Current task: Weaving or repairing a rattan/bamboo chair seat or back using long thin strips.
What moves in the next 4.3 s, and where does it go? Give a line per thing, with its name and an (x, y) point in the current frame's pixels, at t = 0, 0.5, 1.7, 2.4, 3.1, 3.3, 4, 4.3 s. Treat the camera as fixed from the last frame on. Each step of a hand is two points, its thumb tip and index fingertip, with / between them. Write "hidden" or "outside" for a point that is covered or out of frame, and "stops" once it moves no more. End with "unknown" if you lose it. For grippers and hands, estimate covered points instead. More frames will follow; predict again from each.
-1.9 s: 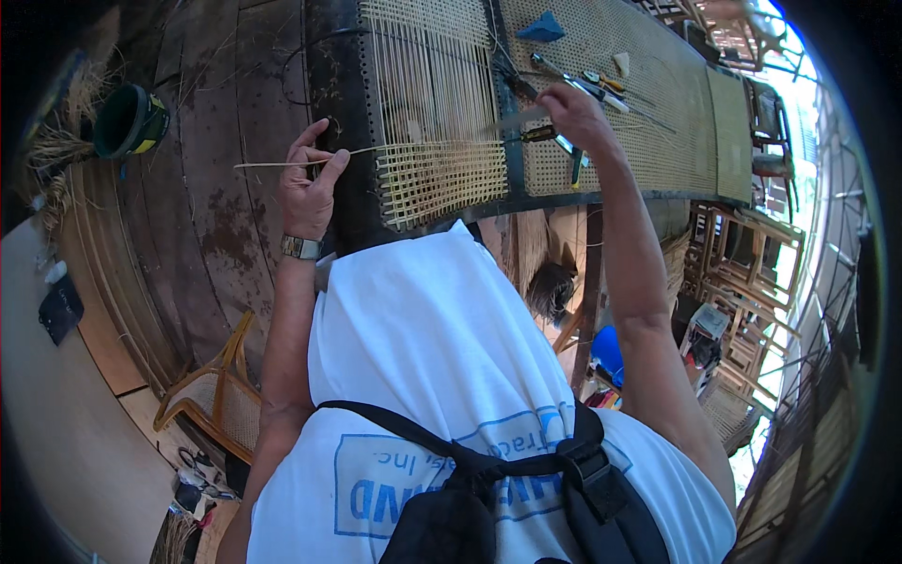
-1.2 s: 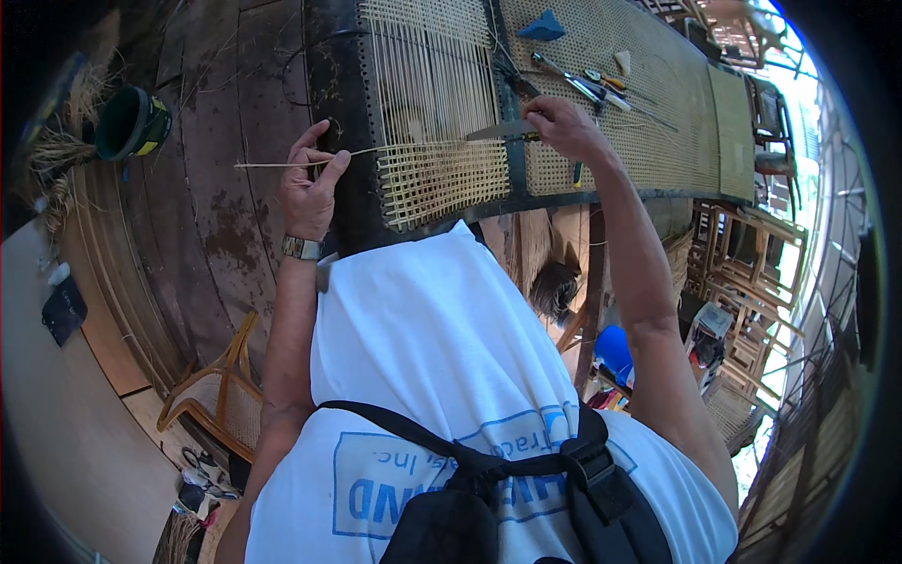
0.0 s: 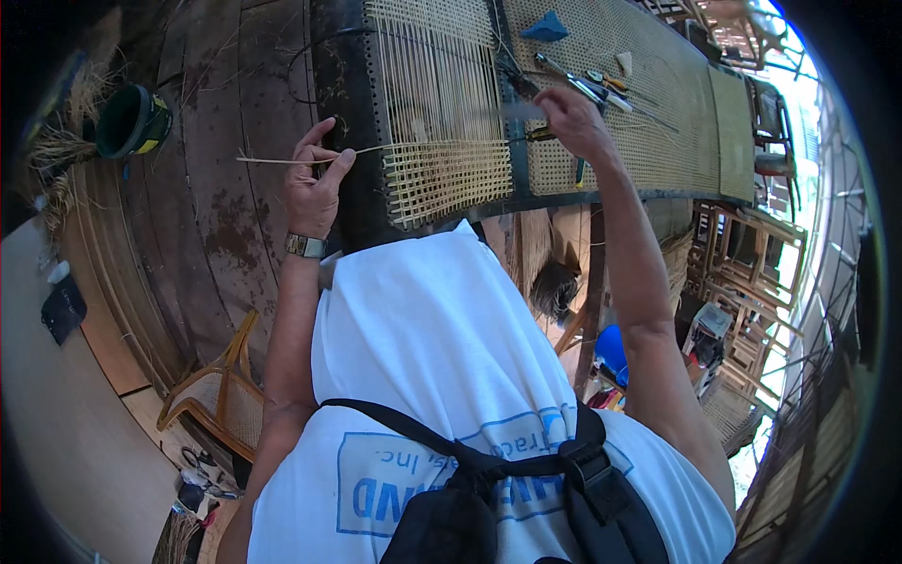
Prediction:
flat metal knife blade: (521, 110) (510, 130) (528, 97) (489, 126) (479, 96) (488, 107) (504, 124) (515, 113)
thin rattan strip: (318, 161) (318, 161) (320, 160) (318, 168) (320, 194) (316, 184) (315, 179) (318, 176)
right hand: (544, 100)/(538, 101) (542, 109)/(538, 111) (543, 96)/(537, 97) (520, 97)/(509, 100) (519, 95)/(507, 96) (517, 104)/(506, 106) (537, 108)/(528, 108) (536, 114)/(528, 115)

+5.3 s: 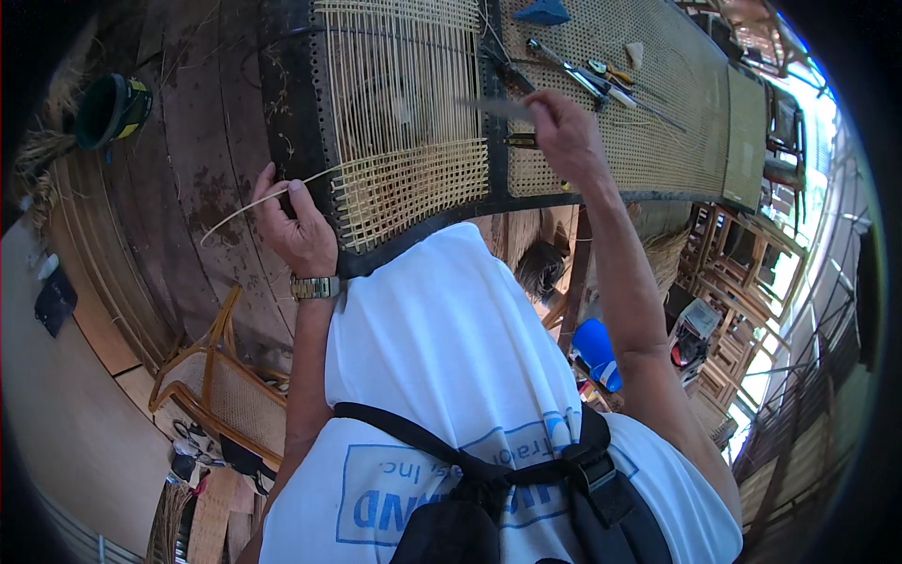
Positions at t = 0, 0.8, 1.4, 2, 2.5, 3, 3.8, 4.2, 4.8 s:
flat metal knife blade: (505, 109) (497, 133) (512, 117) (517, 90) (518, 113) (507, 127) (469, 75) (454, 146) (425, 147)
left hand: (293, 183)/(286, 176) (294, 184)/(289, 178) (294, 184)/(289, 178) (296, 182)/(292, 181) (295, 184)/(291, 179) (294, 184)/(291, 180) (325, 174)/(315, 169) stops
right hand: (529, 116)/(522, 114) (536, 99)/(531, 99) (529, 98)/(526, 99) (542, 90)/(536, 89) (539, 101)/(534, 99) (532, 94)/(530, 90) (512, 96)/(503, 96) (506, 122)/(497, 122) (475, 121)/(467, 121)

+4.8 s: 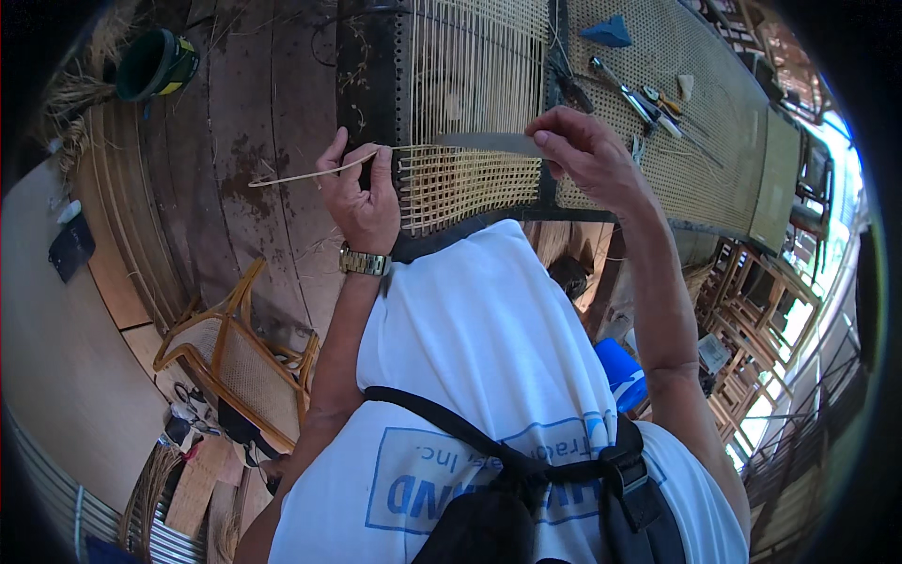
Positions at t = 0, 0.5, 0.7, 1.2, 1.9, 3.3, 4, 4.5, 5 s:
flat metal knife blade: (496, 142) (516, 84) (513, 112) (525, 97) (537, 106) (584, 120) stops
thin rattan strip: (335, 169) (333, 178) (331, 174) (336, 167) (360, 162) (463, 160) (463, 160) (372, 154) (239, 167)
left hand: (386, 150)/(377, 143) (389, 159)/(383, 156) (389, 158)/(382, 156) (383, 158)/(376, 156) (376, 155)/(368, 155) (475, 186)/(442, 149) (435, 196)/(415, 156) (331, 153)/(310, 165) (108, 239)/(107, 241)
right hand: (547, 126)/(538, 125) (564, 110)/(552, 110) (564, 113)/(553, 112) (579, 112)/(568, 111) (576, 118)/(566, 119) (548, 153)/(549, 137) (566, 182)/(566, 166) (536, 207)/(532, 198) (519, 198)/(518, 189)

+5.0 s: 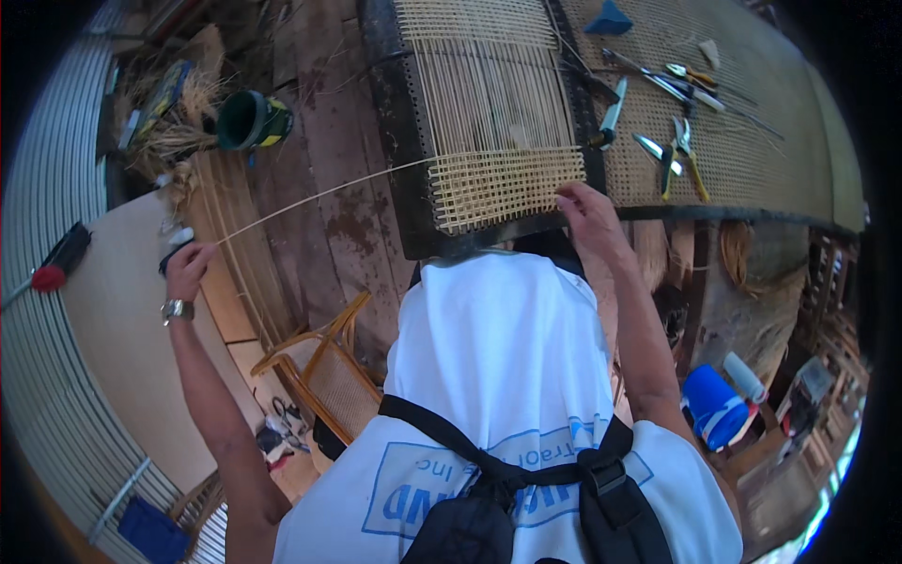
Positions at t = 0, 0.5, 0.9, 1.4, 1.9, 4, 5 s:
thin rattan strip: (317, 196) (313, 183) (404, 168) stops
long thin rattan strip: hidden hidden hidden hidden hidden (598, 203) (491, 306)
left hand: (210, 245)/(210, 249) (219, 241)/(208, 240) (328, 163)/(303, 142) (406, 185)/(368, 165) (393, 189)/(354, 176) (440, 364)/(421, 356) (438, 395)/(436, 393)
right hand: (563, 201)/(563, 193) (610, 275)/(612, 270) (661, 197)/(661, 193) (674, 60)/(676, 56) (686, 44)/(686, 47) (649, 188)/(645, 185) (681, 75)/(676, 51)

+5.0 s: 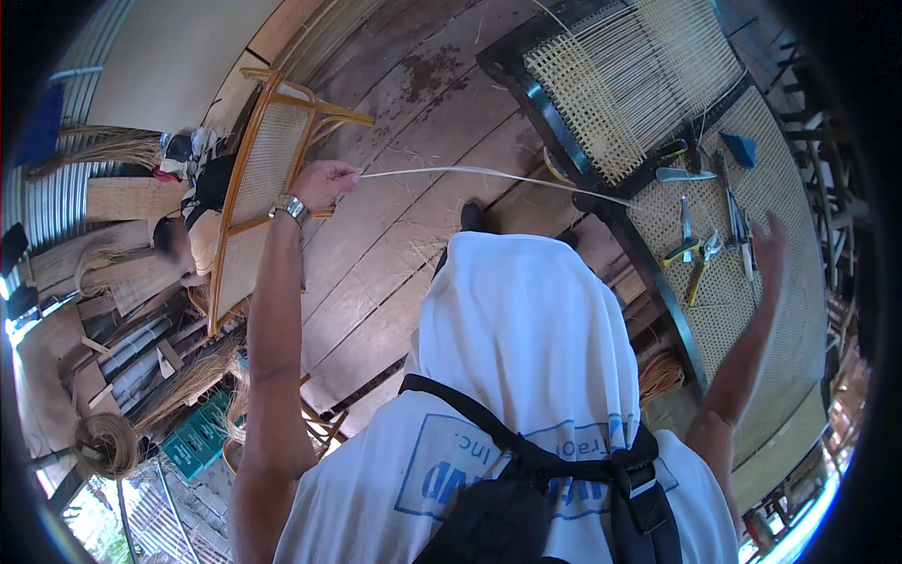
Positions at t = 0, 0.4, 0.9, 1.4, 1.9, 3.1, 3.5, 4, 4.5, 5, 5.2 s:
long thin rattan strip: (472, 169) (525, 150) (452, 163) (506, 175) (502, 181) (462, 82) (492, 149) (531, 259) (418, 268) (467, 211) (423, 178)
blue cloth pad: (740, 148) (740, 148) (740, 148) (740, 148) (740, 148) (740, 148) (741, 138) (545, 216) (451, 276) (483, 250) (467, 257)
left hand: (357, 177)/(354, 179) (416, 179)/(413, 180) (316, 143)/(316, 145) (496, 196)/(505, 198) (373, 133)/(383, 131) (420, 269)/(426, 270) (377, 332)/(381, 332) (505, 225)/(511, 230) (457, 277)/(458, 282) (453, 265)/(456, 265) (467, 266)/(462, 266)
right hand: (752, 223)/(763, 212) (470, 191)/(464, 156) (564, 196)/(566, 198) (519, 183)/(516, 191) (579, 223)/(581, 221) (685, 98)/(691, 89) (731, 145)/(738, 130) (569, 204)/(539, 196) (453, 277)/(445, 278) (493, 215)/(467, 250) (477, 245)/(463, 267)

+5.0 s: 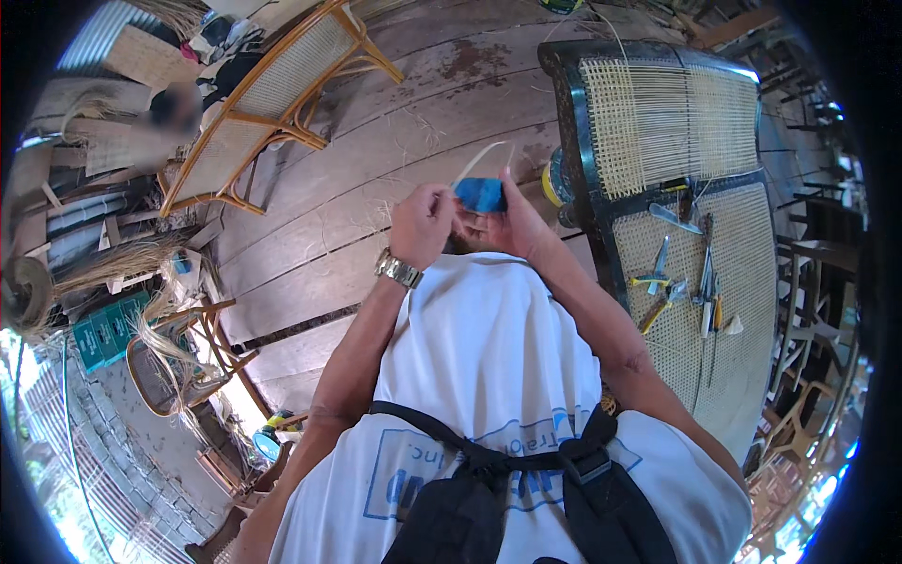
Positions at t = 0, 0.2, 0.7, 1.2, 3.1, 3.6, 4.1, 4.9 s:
long thin rattan strip: (479, 155) (456, 107) (454, 119) (515, 133) (422, 171) hidden hidden (526, 219)
blue cloth pad: (479, 195) (467, 186) (498, 145) (528, 104) (453, 186) (676, 354) (642, 240) (613, 224)
left hand: (446, 195)/(447, 199) (458, 203)/(451, 204) (440, 254)/(431, 257) (335, 279)/(324, 269) (432, 177)/(434, 181) (229, 188)/(239, 186) (331, 183)/(333, 184) (277, 145)/(278, 139)
right hand: (500, 170)/(462, 192) (480, 181)/(454, 202) (500, 128)/(488, 141) (524, 83)/(519, 104) (438, 181)/(446, 204) (661, 364)/(669, 355) (631, 261)/(660, 246) (615, 269)/(611, 274)

